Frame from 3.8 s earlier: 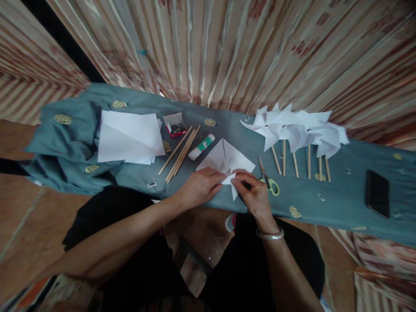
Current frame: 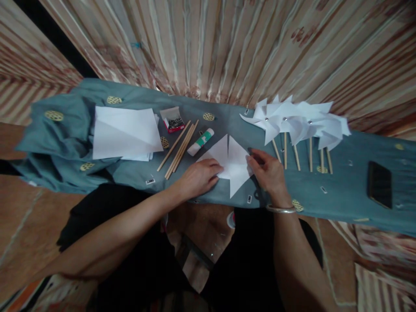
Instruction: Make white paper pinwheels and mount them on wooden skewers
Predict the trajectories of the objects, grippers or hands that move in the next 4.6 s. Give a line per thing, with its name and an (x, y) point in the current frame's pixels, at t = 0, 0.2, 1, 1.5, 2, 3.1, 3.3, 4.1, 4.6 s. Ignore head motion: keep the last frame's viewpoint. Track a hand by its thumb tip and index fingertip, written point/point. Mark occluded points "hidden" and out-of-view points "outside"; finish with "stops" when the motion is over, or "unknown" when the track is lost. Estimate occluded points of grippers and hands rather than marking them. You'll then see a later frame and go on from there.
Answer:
partly folded white paper pinwheel: (228, 164) (231, 165) (230, 171) stops
left hand: (217, 177)/(222, 176) (216, 175)/(223, 173) (227, 197)/(225, 194) (224, 194)/(225, 194) (226, 198)/(232, 195) (224, 195)/(229, 195) stops
right hand: (248, 157)/(250, 150) (252, 161)/(252, 155) (251, 186)/(250, 182) (242, 187)/(238, 183) (236, 185)/(235, 186) (235, 183)/(232, 182) (235, 183)/(231, 181) (234, 185)/(226, 177) (234, 185)/(228, 177)

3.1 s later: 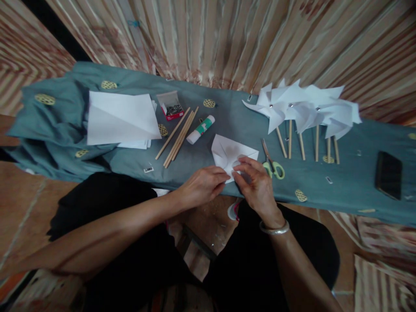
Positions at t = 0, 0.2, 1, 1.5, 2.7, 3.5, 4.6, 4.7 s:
left hand: (224, 184)/(229, 185) (224, 185)/(229, 184) (224, 184)/(230, 184) (224, 184)/(230, 185) (223, 186)/(225, 182) (213, 173)/(219, 169) (230, 183)/(231, 182) (229, 182)/(231, 182)
right hand: (236, 172)/(232, 171) (236, 172)/(232, 170) (234, 173)/(227, 166) (235, 174)/(229, 166) (234, 180)/(227, 164) (255, 157)/(252, 148) (256, 183)/(245, 173) (256, 185)/(245, 174)

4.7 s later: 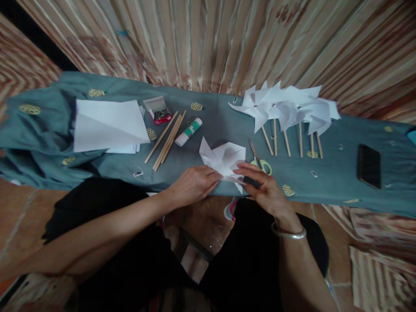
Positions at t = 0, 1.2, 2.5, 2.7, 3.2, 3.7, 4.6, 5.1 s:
right hand: (244, 183)/(233, 173) (227, 170)/(225, 172) (226, 170)/(221, 167) (225, 170)/(219, 165) (225, 173)/(215, 166) (223, 176)/(215, 166) (221, 171)/(216, 165) (223, 177)/(215, 165)

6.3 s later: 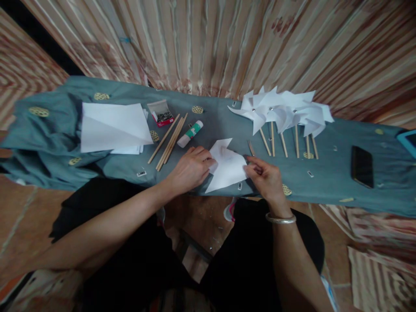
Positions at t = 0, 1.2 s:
left hand: (210, 168)/(213, 166) (214, 185)/(212, 186)
right hand: (244, 166)/(244, 159) (244, 177)/(228, 161)

